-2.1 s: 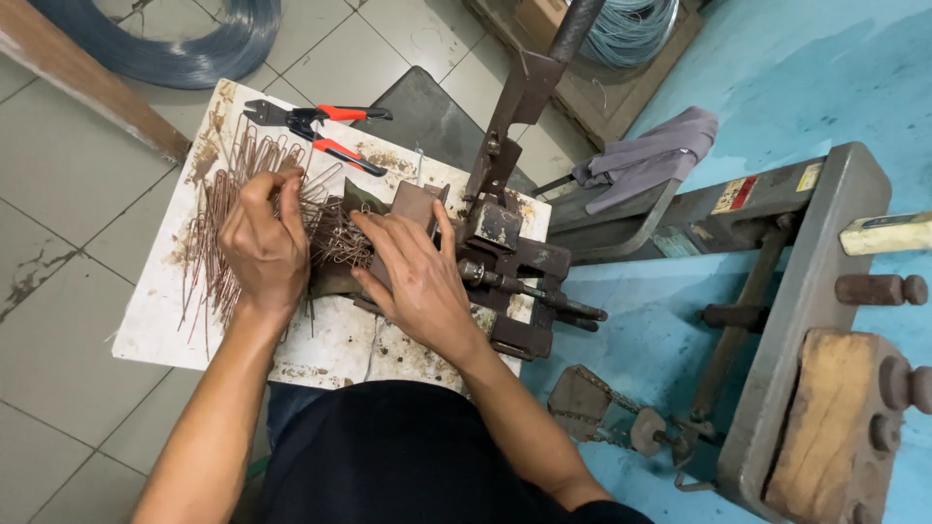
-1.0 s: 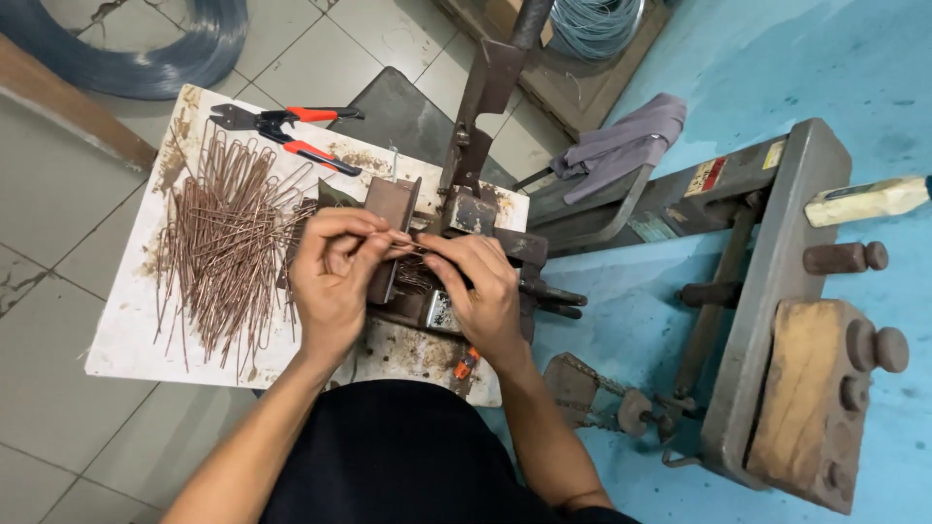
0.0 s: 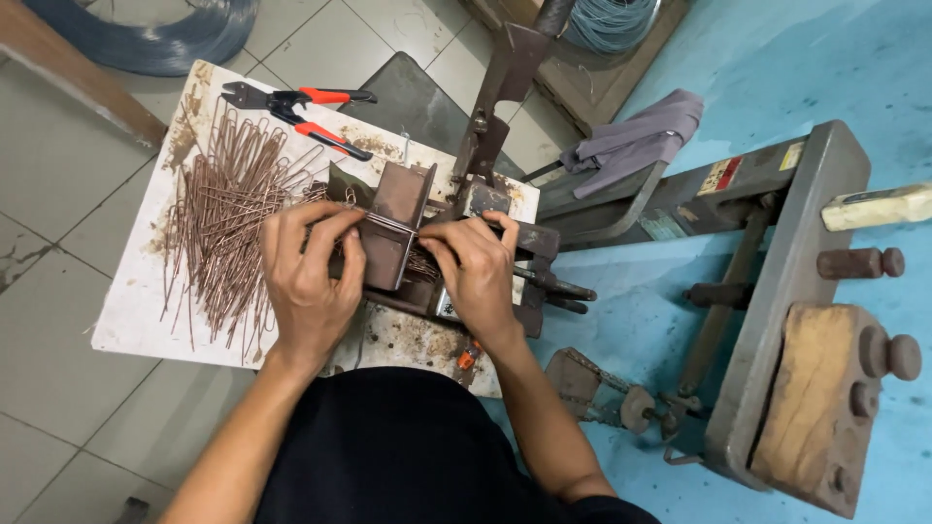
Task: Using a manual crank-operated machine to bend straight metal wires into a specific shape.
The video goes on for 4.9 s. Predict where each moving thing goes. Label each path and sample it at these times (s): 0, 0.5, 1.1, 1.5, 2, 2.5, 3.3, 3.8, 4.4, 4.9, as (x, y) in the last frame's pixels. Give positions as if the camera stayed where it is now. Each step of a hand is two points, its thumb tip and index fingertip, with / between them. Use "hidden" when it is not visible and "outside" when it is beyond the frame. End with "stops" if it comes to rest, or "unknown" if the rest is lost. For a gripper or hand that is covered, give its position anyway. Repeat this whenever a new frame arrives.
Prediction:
metal crank handle: (565, 290) (565, 290) (565, 290) (565, 290) (565, 290) (560, 289) (553, 284) (577, 304) (591, 294) (601, 305)
hinged clamp lever with black handle: (520, 58) (520, 58) (520, 58) (520, 58) (520, 58) (520, 58) (520, 58) (520, 58) (520, 58) outside
U-shaped copper wire: (389, 224) (414, 235) (414, 238) (404, 227) (390, 218) (386, 220) (389, 217) (382, 219) hidden hidden
left hand: (346, 233)/(356, 219) (412, 283)/(427, 238) (431, 279)/(423, 238) (450, 266)/(424, 232) (402, 281)/(427, 226) (386, 286)/(428, 232) (378, 282)/(432, 200) (370, 280)/(430, 207) (437, 278)/(436, 202) (578, 78)/outside
right hand: (424, 241)/(419, 239) (433, 265)/(446, 233) (437, 295)/(447, 285) (421, 348)/(430, 304) (489, 310)/(497, 278) (601, 271)/(580, 261) (574, 294)/(559, 282) (570, 350)/(585, 348) (625, 328)/(629, 272) (618, 334)/(630, 311)

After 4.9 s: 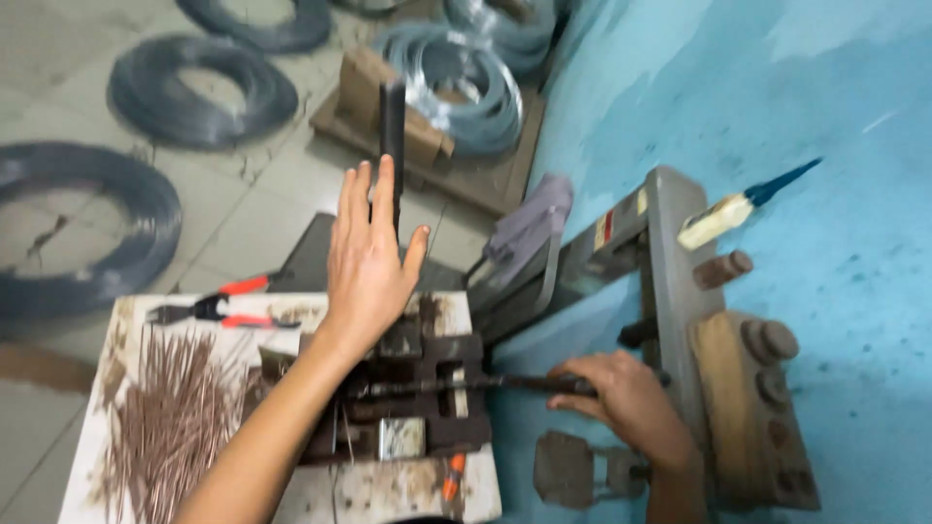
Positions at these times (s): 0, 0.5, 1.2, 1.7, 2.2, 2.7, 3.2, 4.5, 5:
metal crank handle: (532, 383) (533, 364) (508, 328) (506, 390) (530, 348) (511, 392) (513, 348) (531, 395) (511, 376)
hinged clamp lever with black handle: (392, 182) (436, 236) (415, 401) (408, 406) (412, 411) (405, 410) (412, 420) (410, 407) (413, 412)
left hand: (420, 226)/(383, 161) (482, 218)/(454, 227) (471, 506)/(447, 516) (452, 497)/(441, 521) (468, 514)/outside outside/(449, 520) outside (463, 509)/(446, 520) (468, 523)/outside
right hand: (550, 407)/(552, 381) (550, 385)/(554, 340) (515, 280)/(522, 275) (487, 461)/(503, 460) (558, 311)/(567, 307) (506, 466)/(509, 472) (511, 296)/(514, 286) (591, 496)/(580, 472) (501, 378)/(500, 374)

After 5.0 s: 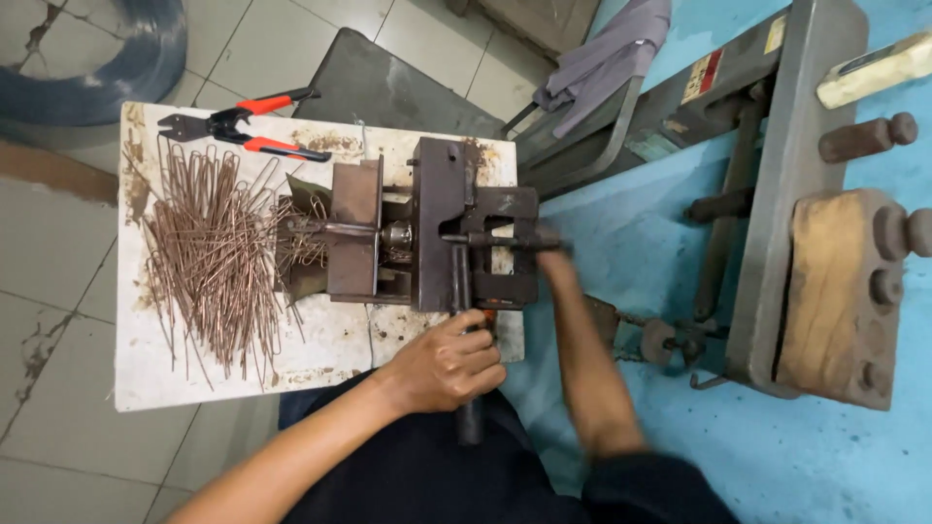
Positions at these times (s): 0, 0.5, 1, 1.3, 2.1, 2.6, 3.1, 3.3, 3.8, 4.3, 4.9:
metal crank handle: (542, 242) (595, 235) (551, 246) (542, 253) (564, 243) stops
hinged clamp lever with black handle: (457, 262) (464, 263) (466, 263) (481, 235) (501, 50) (447, 20) stops
left hand: (509, 374)/(488, 373) (510, 354)/(484, 376) (497, 353)/(501, 369) (558, 319)/(479, 345) (550, 164)/(578, 142) (412, 209)/(435, 207) (248, 251)/(240, 237) (254, 246)/(238, 237) (250, 268)/(240, 249) (236, 278)/(230, 260) (263, 248)/(264, 231)
right hand: (534, 242)/(533, 238) (671, 221)/(672, 211) (540, 201)/(534, 198) (523, 265)/(525, 237) (589, 219)/(585, 234) (533, 220)/(542, 206) (322, 247)/(300, 205) (329, 243)/(301, 208) (326, 244)/(302, 209) (330, 241)/(308, 214) (313, 249)/(288, 216)

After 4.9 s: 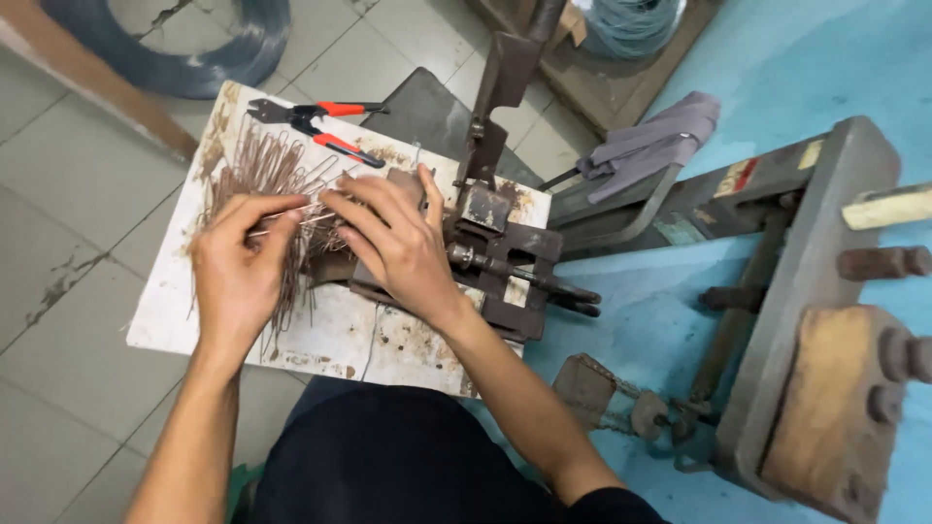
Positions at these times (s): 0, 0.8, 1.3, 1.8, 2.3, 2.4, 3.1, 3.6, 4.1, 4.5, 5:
U-shaped copper wire: (312, 205) (412, 228) (387, 217) (413, 231) (390, 222) (391, 220) (403, 226) (411, 231) (409, 232) (394, 221) (391, 221)
left hand: (299, 211)/(304, 197) (381, 225)/(392, 213) (343, 234)/(363, 219) (360, 277)/(408, 227) (399, 269)/(419, 233) (399, 267)/(418, 235) (420, 272)/(417, 237) (404, 265)/(420, 232) (397, 254)/(425, 231) (386, 263)/(437, 211) (392, 264)/(425, 204)
right hand: (341, 224)/(329, 189) (440, 244)/(430, 237) (432, 241)/(424, 238) (436, 265)/(461, 232) (424, 280)/(448, 259) (424, 284)/(436, 278) (433, 309)/(438, 314) (420, 334)/(441, 312) (606, 287)/(586, 272) (591, 290)/(574, 271) (583, 316)/(585, 336)

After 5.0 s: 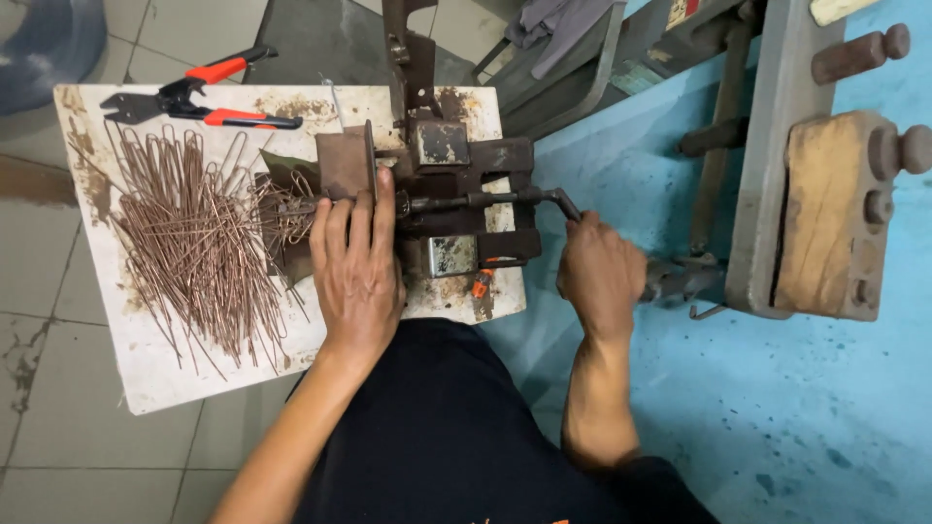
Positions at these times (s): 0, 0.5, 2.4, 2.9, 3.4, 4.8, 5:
metal crank handle: (565, 205) (560, 197) (540, 238) (589, 151) (536, 202) (535, 238) (572, 239)
hinged clamp lever with black handle: (409, 26) (409, 26) (445, 222) (455, 223) (451, 220) (451, 229) (453, 228)
left hand: (370, 246)/(381, 174) (419, 174)/(394, 88) (482, 327)/(467, 332) (488, 331)/(484, 337) (497, 326)/(481, 331) (505, 333)/(487, 347) (502, 331)/(482, 346)
right hand: (581, 221)/(586, 238) (600, 227)/(587, 209) (560, 315)/(549, 304) (639, 108)/(639, 77) (527, 255)/(523, 256) (528, 312)/(534, 293) (603, 326)/(598, 315)

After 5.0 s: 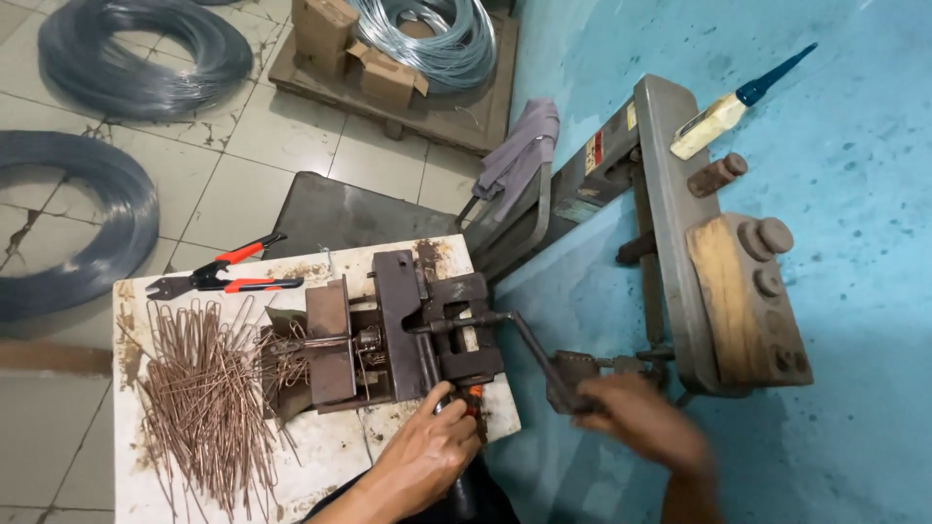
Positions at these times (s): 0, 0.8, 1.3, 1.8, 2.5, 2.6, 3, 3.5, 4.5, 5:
metal crank handle: (533, 346) (503, 315) (536, 352) (523, 271) (519, 356) (528, 359) (541, 286) (513, 314) (506, 322) (499, 318)
hinged clamp lever with black handle: (422, 349) (419, 349) (429, 350) (427, 347) (426, 353) (426, 353) (430, 352) (429, 352) (437, 311) (375, 164)
left hand: (475, 438)/(458, 456) (441, 403)/(429, 416) (465, 428)/(461, 453) (476, 426)/(462, 453) (477, 437)/(459, 461) (473, 439)/(460, 459) (483, 434)/(466, 458) (466, 430)/(461, 457) (477, 349)/(431, 376) (474, 345)/(470, 338)
right hand: (578, 425)/(574, 415) (480, 297)/(477, 283) (570, 437)/(568, 417) (538, 223)/(527, 201) (520, 420)/(531, 419) (550, 441)/(552, 432) (574, 261)/(563, 250) (491, 283)/(481, 278) (523, 322)/(505, 320) (522, 307)/(509, 309)

